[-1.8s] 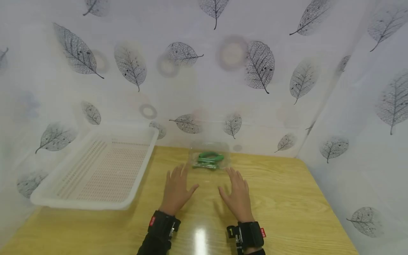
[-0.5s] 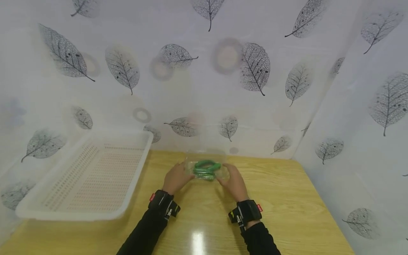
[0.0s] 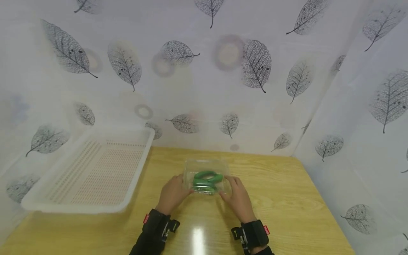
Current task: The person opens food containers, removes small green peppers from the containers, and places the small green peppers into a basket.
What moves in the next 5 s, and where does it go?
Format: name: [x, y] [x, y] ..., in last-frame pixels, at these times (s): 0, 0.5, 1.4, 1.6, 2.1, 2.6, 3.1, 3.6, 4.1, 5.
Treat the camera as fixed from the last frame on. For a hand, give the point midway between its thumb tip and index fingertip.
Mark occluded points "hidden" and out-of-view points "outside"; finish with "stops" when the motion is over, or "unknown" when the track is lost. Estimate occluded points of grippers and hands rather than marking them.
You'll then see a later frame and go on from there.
clear plastic clamshell container: [206, 178] [208, 185] [207, 186] [207, 186] [207, 186] [207, 186] [207, 186] [207, 187] [208, 185] [210, 184]
small green pepper: [204, 186] [205, 194] [204, 195] [204, 195] [204, 195] [204, 195] [204, 195] [205, 194] stops
small green pepper: [203, 191] [204, 198] stops
left hand: [190, 184] [193, 189] [193, 190] [193, 191] [193, 190] [193, 191] [194, 190] stops
right hand: [222, 185] [221, 194] [218, 195] [218, 196] [218, 195] [219, 194] [220, 194] [222, 195] [222, 194] [211, 195]

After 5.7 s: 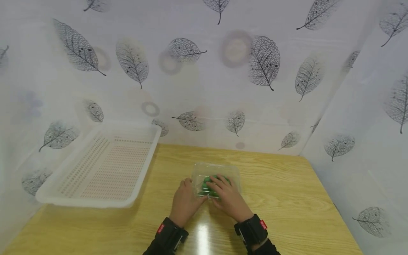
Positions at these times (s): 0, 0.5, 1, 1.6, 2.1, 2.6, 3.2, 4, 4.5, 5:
right hand: [208, 192] [205, 191] [197, 195] [197, 196] [197, 196] [198, 195] [198, 197] stops

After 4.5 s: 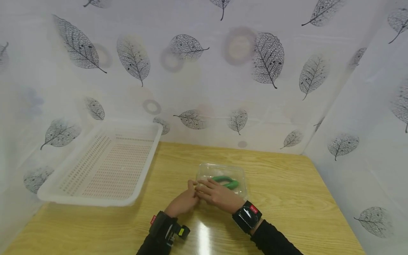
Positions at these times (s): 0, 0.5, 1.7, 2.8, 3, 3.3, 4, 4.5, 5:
right hand: [201, 198] [200, 198] [199, 194] [218, 189] [226, 188] [228, 187] [229, 187] [231, 188] [235, 187]

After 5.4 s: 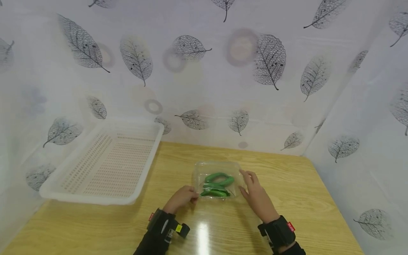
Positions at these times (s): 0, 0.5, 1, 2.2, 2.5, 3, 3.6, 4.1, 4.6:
clear plastic clamshell container: [217, 181] [218, 183] [219, 190] [219, 189] stops
small green pepper: [214, 186] [215, 191] [216, 202] [217, 204] [216, 204] [216, 203] [218, 206] stops
small green pepper: [213, 193] [213, 197] [212, 208] [214, 211] [214, 210] [213, 209] [216, 212] stops
left hand: [197, 199] [195, 194] [193, 203] [194, 206] [194, 207] [204, 192] [215, 206] stops
right hand: [239, 180] [242, 180] [246, 170] [238, 176] [237, 176] [237, 181] [234, 188] stops

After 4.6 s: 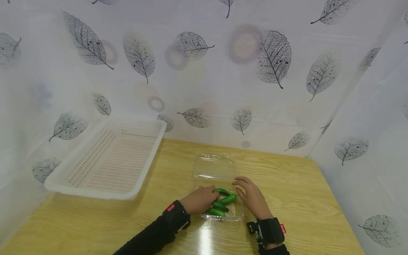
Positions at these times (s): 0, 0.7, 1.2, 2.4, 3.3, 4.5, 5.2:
small green pepper: [219, 205] [219, 207] [219, 201] [138, 141] [137, 154] [132, 158] [132, 158]
left hand: [215, 207] [216, 210] [217, 204] [135, 144] [130, 157] [133, 157] [162, 161]

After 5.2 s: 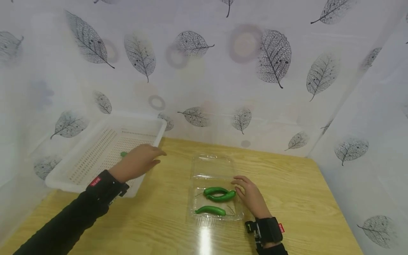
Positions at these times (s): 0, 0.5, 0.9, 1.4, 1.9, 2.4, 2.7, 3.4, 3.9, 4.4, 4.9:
small green pepper: [211, 210] [211, 210] [216, 211] [217, 211] [217, 211] [218, 211] [218, 211] [220, 212] [222, 206] [210, 187] [168, 152]
left hand: [162, 159] [204, 197] [215, 209] [216, 214] [216, 214] [216, 214] [216, 214] [217, 214] [221, 207] [207, 187] [170, 154]

